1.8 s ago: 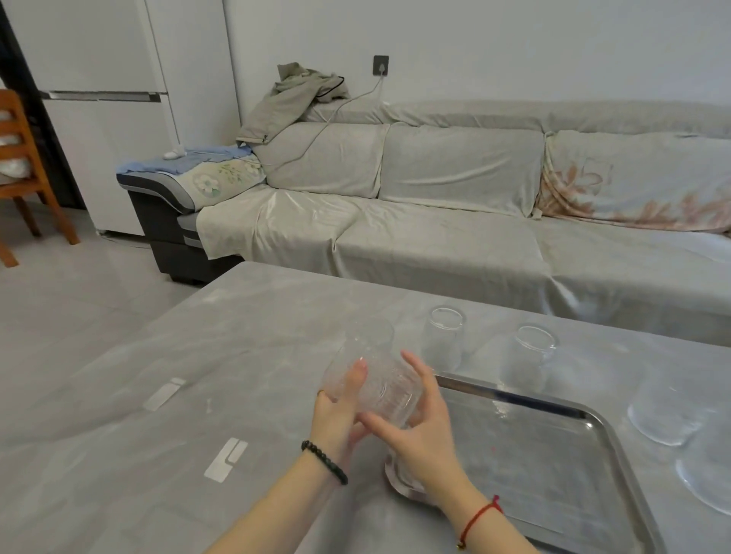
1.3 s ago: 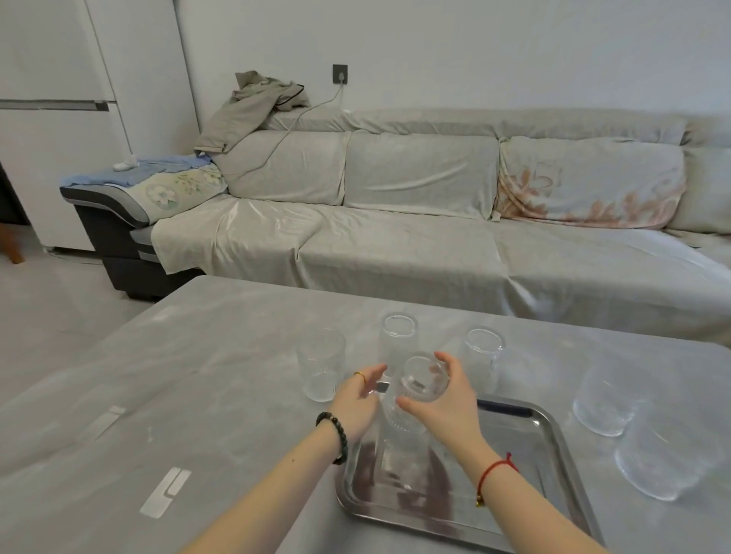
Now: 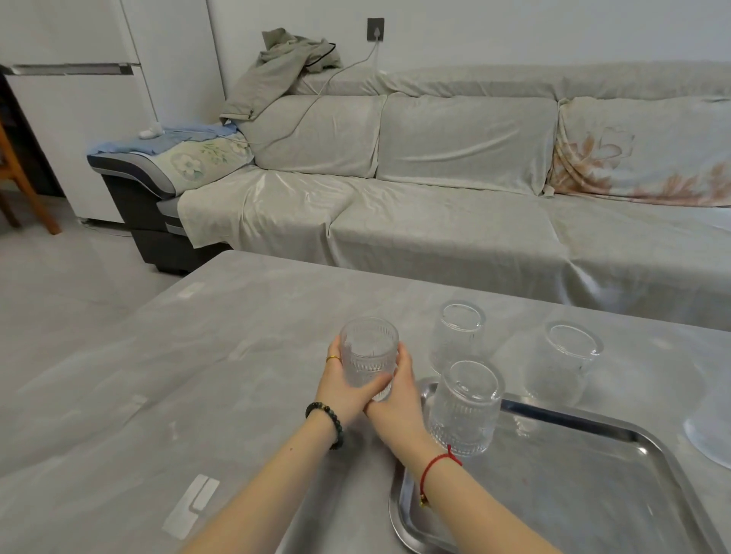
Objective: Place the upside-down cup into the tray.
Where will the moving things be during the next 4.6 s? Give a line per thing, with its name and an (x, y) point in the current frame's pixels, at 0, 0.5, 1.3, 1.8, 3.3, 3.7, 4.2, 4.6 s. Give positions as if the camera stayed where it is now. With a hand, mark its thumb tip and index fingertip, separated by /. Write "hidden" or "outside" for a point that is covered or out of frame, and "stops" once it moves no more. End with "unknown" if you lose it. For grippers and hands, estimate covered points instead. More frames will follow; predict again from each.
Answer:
clear ribbed glass: (370, 355) (365, 370) (607, 490) (561, 431) (555, 429) stops
clear ribbed glass: (458, 335) (458, 335) (458, 335) (458, 335) (459, 328) (470, 292) (696, 321) (692, 470)
left hand: (391, 376)/(353, 329) (388, 394)/(351, 344) (586, 513)/(523, 442) (553, 474)/(521, 403) (457, 342)/(438, 315) (467, 308)/(454, 278) (693, 344)/(657, 287) (695, 481)/(654, 412)
right hand: (356, 393)/(390, 340) (336, 409)/(376, 350) (602, 523)/(636, 459) (538, 426)/(568, 363) (456, 345)/(470, 308) (460, 317)/(475, 279) (682, 365)/(697, 286) (683, 497)/(706, 429)

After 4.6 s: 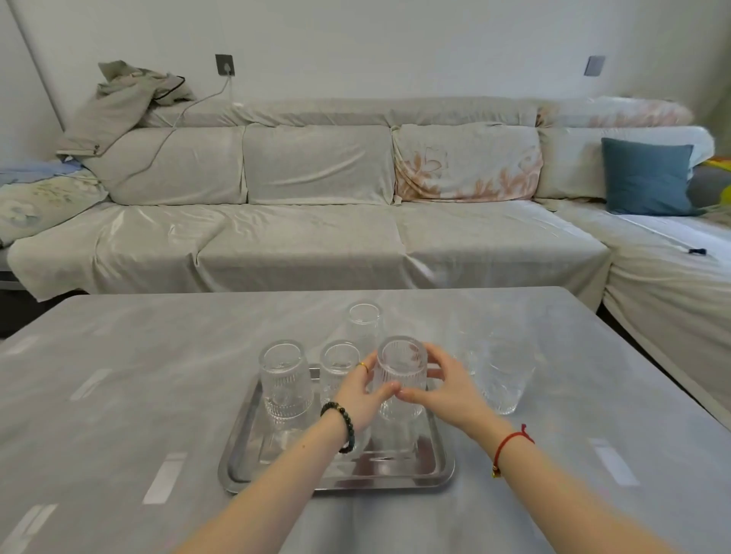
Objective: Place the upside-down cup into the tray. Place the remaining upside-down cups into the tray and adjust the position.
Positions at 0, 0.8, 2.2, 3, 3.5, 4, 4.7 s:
clear ribbed glass: (363, 326) (363, 326) (301, 310) (267, 429) stops
clear ribbed glass: (482, 354) (482, 354) (482, 354) (482, 354) (482, 354) (482, 354) (481, 292)
left hand: (401, 381)/(389, 346) (396, 353)/(369, 321) (302, 330)/(295, 290) (262, 437)/(247, 385) (288, 405)/(274, 355) (481, 338)/(448, 312) (460, 279)/(462, 280)
right hand: (391, 391)/(403, 347) (395, 357)/(413, 324) (289, 327)/(305, 282) (252, 441)/(279, 389) (446, 372)/(463, 347) (472, 339)/(493, 305) (465, 309)/(504, 256)

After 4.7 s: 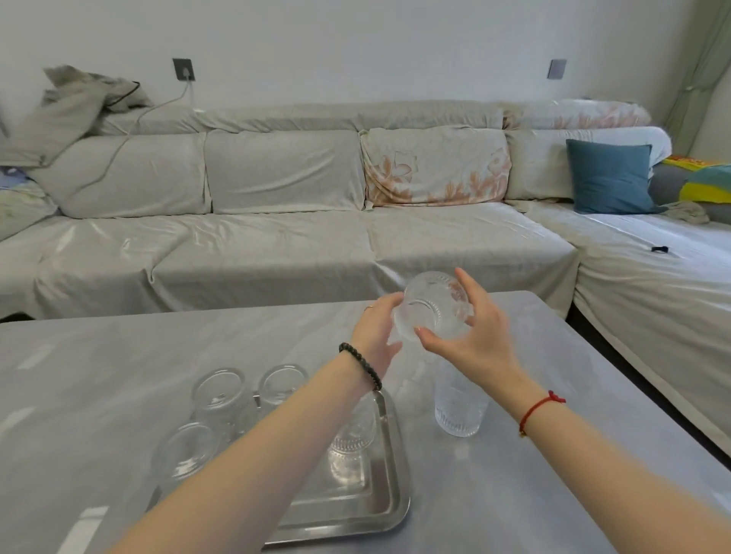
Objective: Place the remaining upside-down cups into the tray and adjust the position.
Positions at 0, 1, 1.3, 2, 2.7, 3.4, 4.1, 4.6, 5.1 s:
clear ribbed glass: (432, 308) (276, 469) stops
clear ribbed glass: (463, 399) (463, 399) (463, 399) (463, 399) (461, 397) (388, 457) (349, 470) stops
left hand: (407, 296)/(412, 295) (274, 486)/(258, 423) (272, 492)/(248, 426) (438, 439)/(416, 397) (485, 416)/(441, 375) (292, 510)/(308, 493) (169, 549)/(139, 492) (169, 544)/(144, 491) (163, 549)/(147, 495)
right hand: (413, 329)/(454, 267) (256, 503)/(289, 431) (257, 504)/(294, 436) (456, 415)/(499, 382) (434, 437)/(472, 380) (363, 482)/(419, 402) (320, 477)/(363, 403) (330, 532)/(393, 428) (358, 520)/(404, 458)

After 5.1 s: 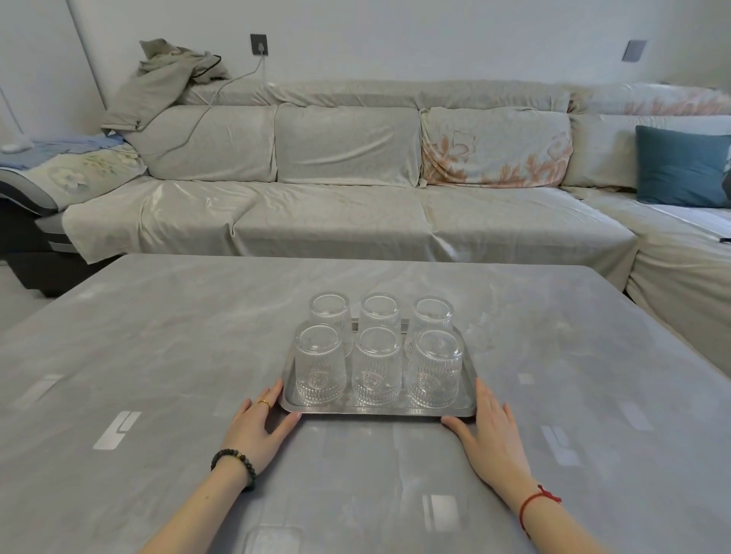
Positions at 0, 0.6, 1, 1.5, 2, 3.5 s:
left hand: (298, 407)/(280, 373) (321, 293)/(300, 273) (346, 311)/(318, 290) (319, 339)/(298, 318) (332, 365)/(317, 338) (320, 380)/(298, 345)
right hand: (443, 409)/(479, 372) (401, 295)/(409, 266) (367, 311)/(378, 286) (425, 311)/(437, 293) (417, 312)/(433, 284) (424, 382)/(447, 337)

